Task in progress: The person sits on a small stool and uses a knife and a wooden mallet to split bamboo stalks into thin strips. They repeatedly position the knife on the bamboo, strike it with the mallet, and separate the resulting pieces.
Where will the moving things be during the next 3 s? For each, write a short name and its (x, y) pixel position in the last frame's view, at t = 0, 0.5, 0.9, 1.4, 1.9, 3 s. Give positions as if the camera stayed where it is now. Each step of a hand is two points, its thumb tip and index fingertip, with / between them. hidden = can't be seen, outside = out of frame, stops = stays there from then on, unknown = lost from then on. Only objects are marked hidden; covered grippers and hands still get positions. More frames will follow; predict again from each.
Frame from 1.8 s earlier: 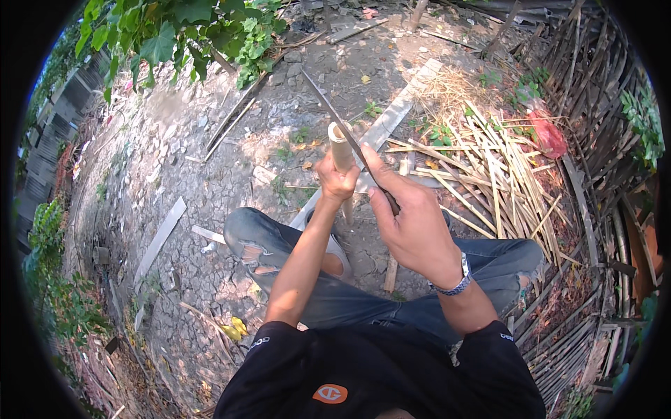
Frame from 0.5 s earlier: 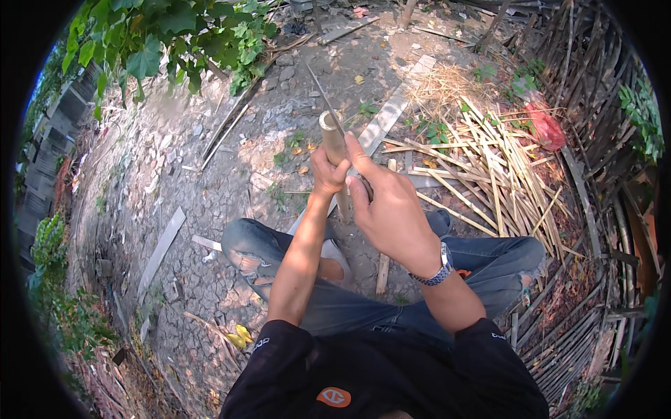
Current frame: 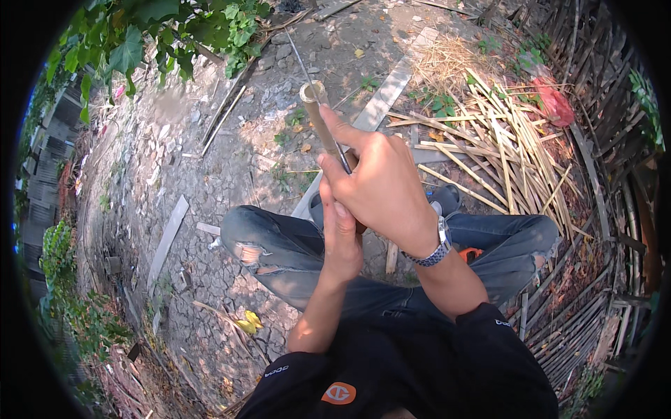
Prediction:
knife with wooden handle: (322, 110) (317, 139) (312, 124) (328, 135) (330, 128) (315, 122)
wooden stick mallet: (394, 247) (394, 247) (394, 247) (394, 247) (396, 196) (422, 113)
bamboo stalk: (324, 131) (317, 136) (317, 127) (327, 130) (347, 123) (329, 127)
left hand: (335, 203)/(328, 161) (337, 190)/(342, 161) (347, 193)/(343, 164) (339, 182)/(346, 163) (317, 184)/(349, 170) (318, 182)/(336, 168)
right hand: (330, 158)/(330, 114) (367, 142)/(370, 120) (310, 145)/(316, 119) (318, 142)/(323, 116) (383, 188)/(395, 181) (405, 168)/(409, 167)

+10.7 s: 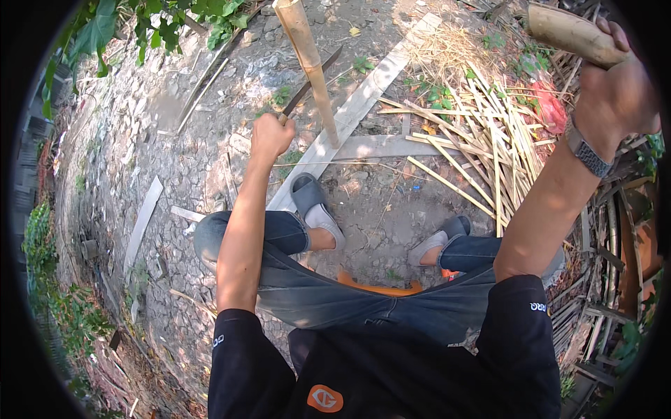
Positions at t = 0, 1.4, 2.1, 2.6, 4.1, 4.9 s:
knife with wooden handle: (304, 90) (310, 112) (326, 107) (333, 117) (338, 143) (331, 151)
wooden stick mallet: hidden (565, 15) (451, 46) (485, 61) (416, 125) (419, 168)
bamboo stalk: (315, 73) (279, 94) (311, 66) (336, 61) (301, 79) (371, 68)
left hand: (289, 122)/(276, 128) (306, 141)/(302, 150) (310, 130)/(301, 133) (323, 141)/(317, 144) (332, 161)/(325, 162) (321, 160)/(306, 150)

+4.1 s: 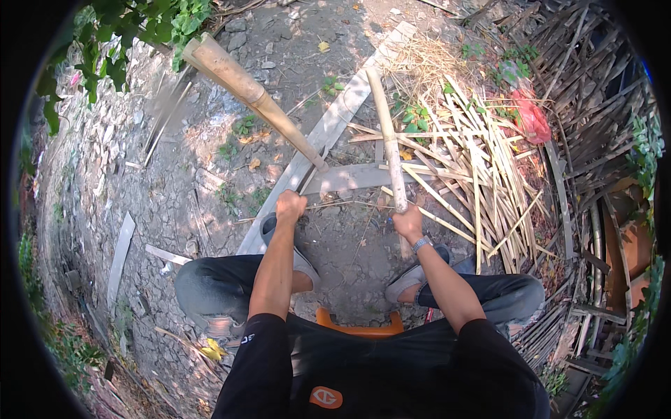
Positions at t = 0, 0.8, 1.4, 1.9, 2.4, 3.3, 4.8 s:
knife with wooden handle: (309, 180) (301, 193) (329, 279) (329, 279) (329, 279) (329, 279) (282, 199)
wooden stick mallet: (392, 157) (396, 205) stops
bamboo stalk: (268, 109) (340, 117) (315, 126) (239, 139) (147, 162) (178, 191) (163, 191)
split bamboo half: hidden hidden (331, 132) (421, 212) (480, 193) (553, 229) hidden
left hand: (304, 198)/(297, 199) (292, 200)/(276, 188) (312, 50)/(324, 83) (153, 81)/(185, 89) (58, 196)/(80, 177) (47, 207)/(96, 158) (91, 243)/(150, 193)
right hand: (397, 212)/(399, 210) (317, 108)/(343, 89) (312, 135)/(339, 122) (451, 194)/(461, 203) (545, 231)/(540, 231) (598, 183)/(592, 184) (296, 209)/(294, 189)

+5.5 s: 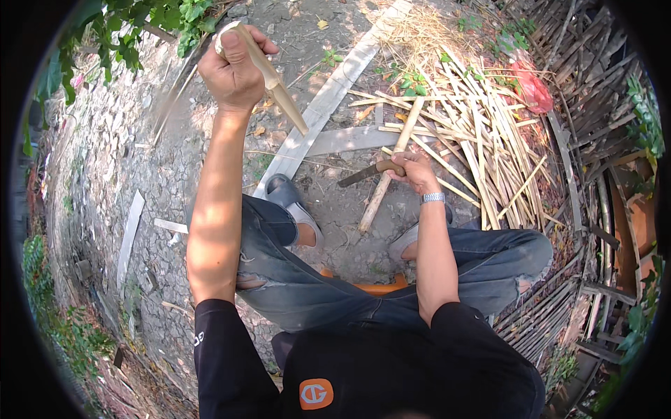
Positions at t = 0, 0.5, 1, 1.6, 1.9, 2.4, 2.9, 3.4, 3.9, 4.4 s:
knife with wooden handle: (369, 172) (387, 208) (470, 75) (319, 52) (305, 45) (291, 48) (289, 43) (286, 52) (286, 29) (276, 52)
bamboo stalk: (273, 84) (330, 90) (308, 81) (311, 83) (312, 81) (307, 83) (307, 84) (309, 85) (295, 64) (310, 74)
left hand: (236, 36)/(263, 39) (337, 38)/(320, 39) (314, 40)/(301, 39) (318, 37)/(307, 37) (317, 40)/(309, 41) (310, 41)/(306, 42) (310, 48)/(306, 43) (309, 48)/(307, 45) (289, 78)/(263, 51) (273, 150)/(303, 125)
right hand: (396, 154)/(393, 155) (388, 190)/(391, 191) (423, 111)/(419, 99) (339, 101)/(348, 58) (333, 102)/(342, 55) (317, 112)/(330, 57) (317, 120)/(322, 54) (318, 118)/(319, 55) (308, 110)/(317, 48) (292, 121)/(297, 73)

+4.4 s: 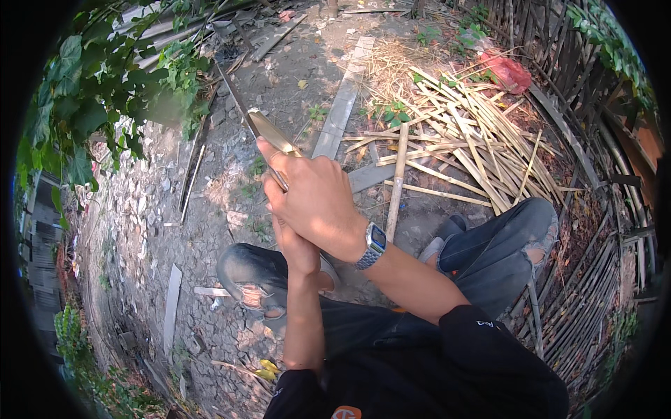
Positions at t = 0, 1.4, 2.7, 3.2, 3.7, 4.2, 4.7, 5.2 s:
knife with wooden handle: (255, 131) (270, 139) (273, 132) (268, 127) (283, 116) (271, 140) (283, 145) (294, 162)
wooden stick mallet: (397, 189) (457, 27) (413, 38) (363, 134) outside (421, 64) (376, 113) (431, 65)
bamboo stalk: (281, 142) (278, 155) (291, 140) (285, 134) (299, 126) (284, 138) (292, 142) (291, 133)
left hand: (271, 205)/(292, 181) (276, 187)/(313, 202) (252, 155)/(262, 175) (253, 140)/(267, 167) (266, 131)/(276, 158) (256, 150)/(268, 167) (271, 161)/(280, 176) (283, 174)/(280, 195)
right hand: (274, 181)/(269, 145) (396, 97)/(415, 79) (422, 89)/(420, 72) (403, 189)/(403, 176) outside (436, 129)/(437, 125) (385, 170)/(389, 159) (415, 112)/(418, 110)

